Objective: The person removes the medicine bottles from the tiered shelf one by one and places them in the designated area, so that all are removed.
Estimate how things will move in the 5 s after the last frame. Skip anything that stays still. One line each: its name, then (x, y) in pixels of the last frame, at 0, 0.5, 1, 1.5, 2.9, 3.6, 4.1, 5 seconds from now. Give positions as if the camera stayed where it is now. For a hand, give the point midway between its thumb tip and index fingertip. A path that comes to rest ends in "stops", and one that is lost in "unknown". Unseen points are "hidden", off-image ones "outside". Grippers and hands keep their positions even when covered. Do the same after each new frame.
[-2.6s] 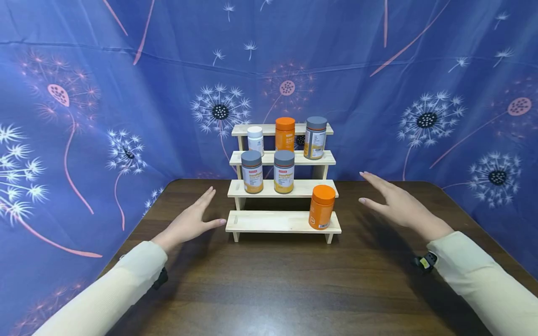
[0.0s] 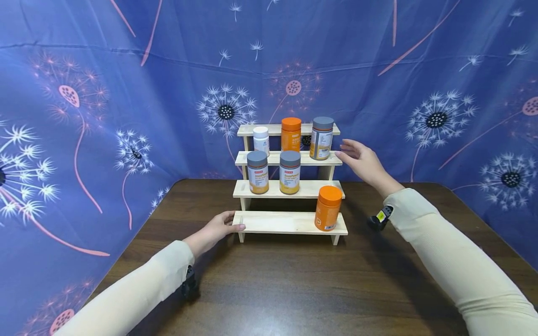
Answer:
grey-lidded medicine bottle with white and yellow label: (321, 138) (321, 138) (322, 138) (321, 138) (322, 139) (322, 139) (322, 140) (336, 138)
right hand: (346, 144) (337, 141) (330, 138) (327, 139) (328, 141) (328, 141) (329, 141) (343, 139)

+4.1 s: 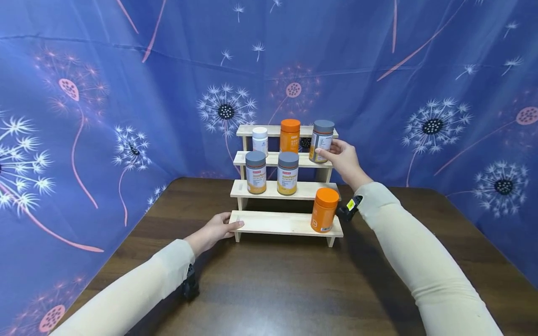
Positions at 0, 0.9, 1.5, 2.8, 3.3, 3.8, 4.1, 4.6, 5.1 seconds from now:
grey-lidded medicine bottle with white and yellow label: (321, 142) (335, 141) (346, 140) (367, 158) (374, 165) (384, 171) (388, 178) (395, 185) (398, 190)
right hand: (328, 143) (341, 142) (352, 142) (373, 160) (381, 166) (391, 173) (395, 181) (402, 188) (406, 192)

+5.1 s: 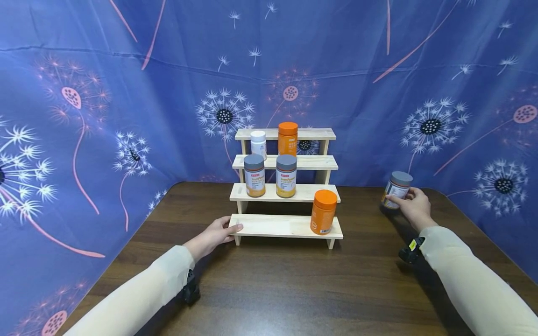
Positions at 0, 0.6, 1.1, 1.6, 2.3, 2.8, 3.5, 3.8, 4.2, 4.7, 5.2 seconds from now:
grey-lidded medicine bottle with white and yellow label: (397, 190) (402, 195) stops
right hand: (405, 192) (411, 198) (413, 200) (413, 203) (418, 202) (419, 198) (423, 190) (424, 185) (429, 179) (419, 175) (404, 171)

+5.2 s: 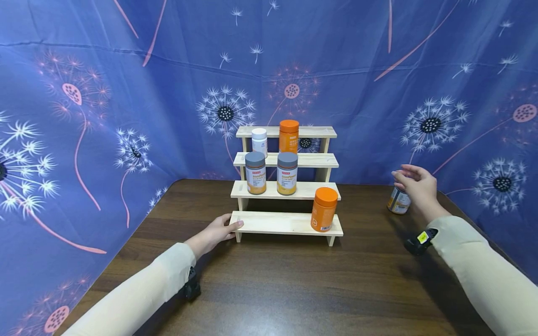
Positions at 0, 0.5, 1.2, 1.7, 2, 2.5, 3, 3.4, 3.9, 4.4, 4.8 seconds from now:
right hand: (404, 169) (399, 165) (387, 160) (373, 156) (366, 154) (354, 152) (345, 148) (336, 142) (324, 139) (316, 133) (308, 131)

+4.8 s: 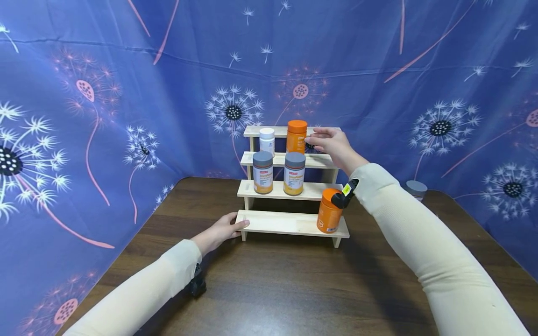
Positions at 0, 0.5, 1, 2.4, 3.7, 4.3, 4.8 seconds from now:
orange medicine bottle: (297, 139) (297, 139) (296, 139) (294, 140) (310, 139) (323, 141) (333, 144)
right hand: (317, 132) (308, 134) (301, 139) (298, 141) (315, 134) (327, 135) (335, 139)

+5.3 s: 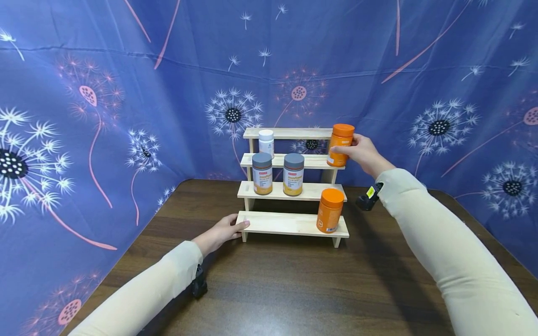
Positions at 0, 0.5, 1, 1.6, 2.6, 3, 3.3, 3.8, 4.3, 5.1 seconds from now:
orange medicine bottle: (340, 146) (351, 145) (360, 147) (370, 157) (377, 177) (381, 184) (382, 190) (385, 194) stops
right hand: (343, 142) (352, 142) (361, 143) (372, 152) (380, 172) (385, 179) (387, 186) (391, 191) stops

